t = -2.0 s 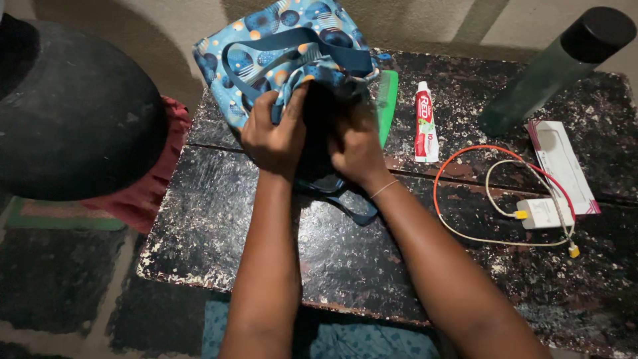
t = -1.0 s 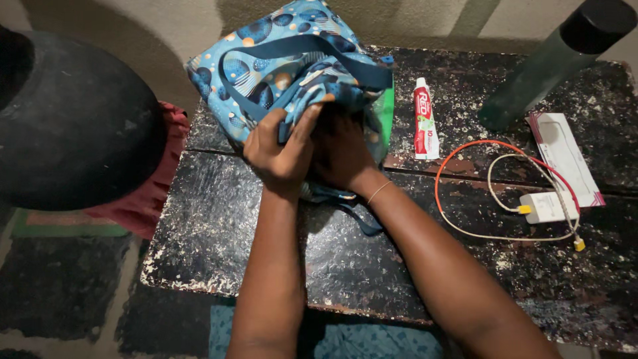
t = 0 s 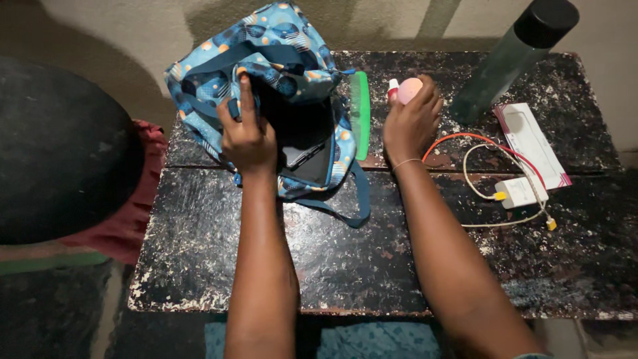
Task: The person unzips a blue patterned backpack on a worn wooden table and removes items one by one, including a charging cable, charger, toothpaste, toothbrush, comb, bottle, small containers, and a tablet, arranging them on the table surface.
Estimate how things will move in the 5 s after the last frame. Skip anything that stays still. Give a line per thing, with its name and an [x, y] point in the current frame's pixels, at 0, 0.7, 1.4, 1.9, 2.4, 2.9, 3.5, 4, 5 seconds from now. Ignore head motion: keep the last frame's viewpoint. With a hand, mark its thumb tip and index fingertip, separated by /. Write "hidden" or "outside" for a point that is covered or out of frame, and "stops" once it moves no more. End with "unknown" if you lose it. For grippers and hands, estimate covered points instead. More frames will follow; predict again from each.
blue patterned backpack: [264, 95] [266, 92] [254, 94] [250, 95] [248, 93] [256, 89] [262, 93] stops
grey case with gold lettering: hidden hidden hidden hidden hidden [292, 143] [374, 102] [380, 92] [386, 97]
left hand: [255, 114]/[243, 77] [245, 113]/[249, 81] [259, 107]/[266, 89] [259, 113]/[267, 93] [256, 113]/[262, 92] [244, 119]/[245, 91] [246, 121]/[233, 88] [244, 121]/[236, 85] [252, 120]/[239, 81]
right hand: [394, 96]/[423, 75] [392, 98]/[394, 82] [282, 166]/[278, 145] [252, 157]/[249, 140] [249, 146]/[252, 139] [299, 162]/[300, 136] [374, 115]/[393, 101] [366, 124]/[377, 111] [374, 128]/[378, 116]

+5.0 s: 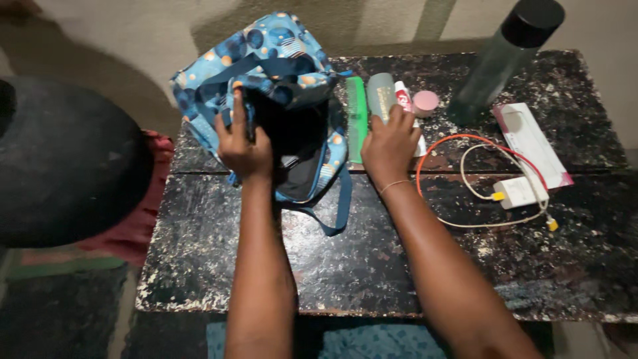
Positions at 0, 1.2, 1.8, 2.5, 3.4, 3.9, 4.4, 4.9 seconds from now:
blue and white toothbrush: hidden hidden hidden hidden hidden [317, 136] [340, 125] [442, 74]
left hand: [251, 128]/[238, 92] [255, 114]/[263, 99] [258, 118]/[269, 99] [265, 117]/[272, 106] [265, 121]/[273, 109] [255, 129]/[257, 103] [251, 129]/[241, 92] [253, 125]/[247, 88]
right hand: [371, 133]/[375, 121] [304, 158]/[321, 110] [311, 157]/[321, 116] [310, 159]/[315, 127] [322, 148]/[329, 135] [315, 143]/[333, 139] [357, 127]/[354, 120] [483, 80]/[487, 74]

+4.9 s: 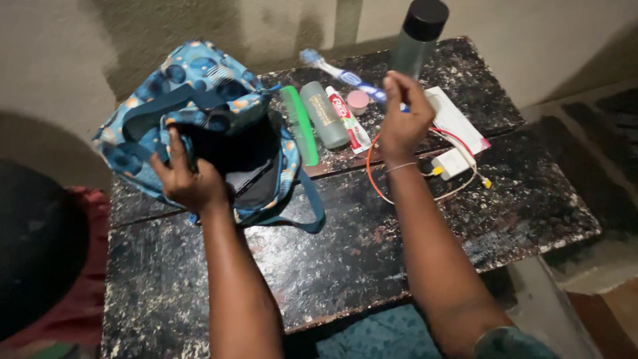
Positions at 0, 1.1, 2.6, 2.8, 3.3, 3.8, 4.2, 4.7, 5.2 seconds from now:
blue patterned backpack: [199, 130] [202, 129] [190, 142] [190, 144] [187, 135] [184, 132] [185, 135] [175, 134] [179, 133]
blue and white toothbrush: [354, 81] [371, 103] [358, 118] stops
left hand: [188, 163]/[171, 128] [192, 165]/[173, 130] [193, 163]/[185, 137] [194, 163]/[186, 137] [198, 164]/[187, 135] [193, 165]/[183, 134] [184, 167]/[178, 135] [190, 157]/[179, 149] [181, 160]/[170, 152]
right hand: [389, 80]/[391, 74] [372, 119]/[374, 119] [244, 199]/[233, 179] [245, 192]/[240, 179] [245, 190]/[237, 171] [258, 169]/[249, 163] [243, 187]/[234, 159] [242, 190]/[232, 171] [256, 160]/[257, 160]

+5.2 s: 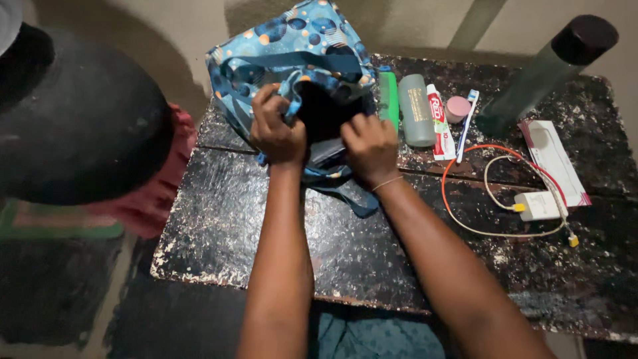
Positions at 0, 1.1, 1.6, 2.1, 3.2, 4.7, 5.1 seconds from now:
blue patterned backpack: [294, 85] [297, 84] [302, 82] [306, 77] [303, 75] [305, 81] [275, 76]
black tablet: [327, 152] [348, 143] [358, 136] [349, 140] [344, 141] [410, 122] [370, 152]
left hand: [284, 111]/[282, 100] [290, 131]/[293, 117] [313, 157]/[319, 112] [315, 155]/[322, 109] [307, 142]/[310, 88] [329, 168]/[336, 104] [282, 164]/[297, 128]
right hand: [348, 135]/[349, 136] [380, 140]/[372, 120] [382, 131]/[373, 118] [369, 137]/[363, 123] [369, 136]/[360, 126] [467, 106]/[460, 101] [422, 104]/[421, 107]

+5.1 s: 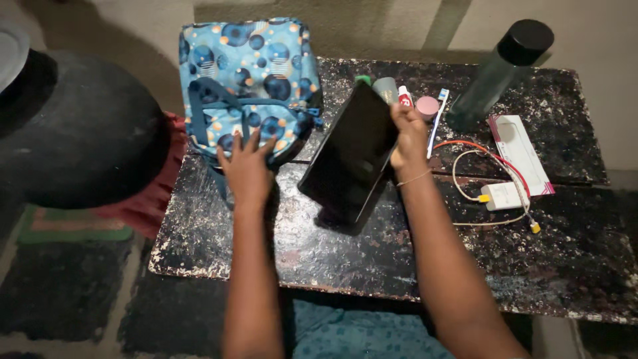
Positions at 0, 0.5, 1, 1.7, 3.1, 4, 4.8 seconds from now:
grey case with gold lettering: [386, 91] [386, 91] [386, 91] [386, 91] [395, 96] [398, 114] [406, 118]
black tablet: [351, 152] [334, 173] [330, 172] [328, 177] [328, 164] stops
green comb: [363, 80] [363, 80] [363, 80] [356, 96] [367, 110] [381, 138] [382, 152]
left hand: [266, 170]/[277, 136] [314, 186]/[299, 166] [322, 195]/[300, 174] [333, 201]/[313, 171] [385, 159]/[376, 137] [386, 169]/[379, 152] [395, 178]/[385, 160]
right hand: [395, 104]/[395, 107] [357, 117]/[360, 117] [341, 126]/[341, 115] [332, 133]/[340, 120] [387, 138]/[397, 119] [390, 138]/[411, 118] [408, 138]/[405, 113]

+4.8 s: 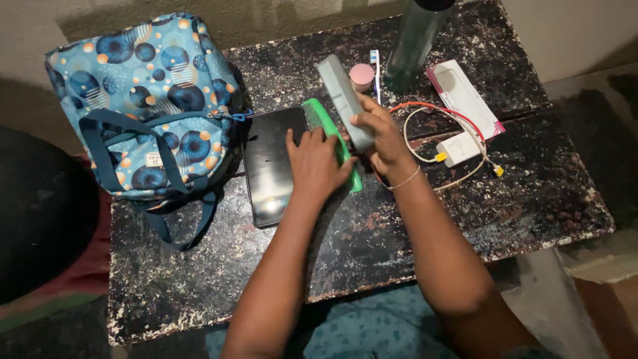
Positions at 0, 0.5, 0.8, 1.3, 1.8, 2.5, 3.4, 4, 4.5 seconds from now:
grey case with gold lettering: [345, 102] [343, 120] [349, 134] [350, 141] stops
green comb: [332, 140] [327, 140] [325, 141] [325, 139] [325, 140] [315, 113] stops
red and white toothpaste tube: [349, 90] [349, 90] [349, 90] [349, 90] [349, 90] [349, 90] [352, 93] [353, 98] [366, 123]
orange and white charging cable: [434, 146] [434, 146] [434, 146] [434, 146] [434, 146] [437, 148] [455, 144] stops
left hand: [353, 163]/[338, 147] [344, 161]/[335, 142] [337, 158]/[333, 146] [330, 153]/[331, 147] [331, 151]/[328, 140] [355, 143]/[342, 117] [362, 152]/[351, 121] stops
right hand: [353, 119]/[344, 93] [342, 133]/[350, 102] [344, 151]/[362, 105] [342, 161]/[358, 104] [344, 140]/[360, 126] [376, 153]/[380, 139] [361, 122]/[357, 107] [356, 120]/[353, 102] [364, 144]/[376, 133]

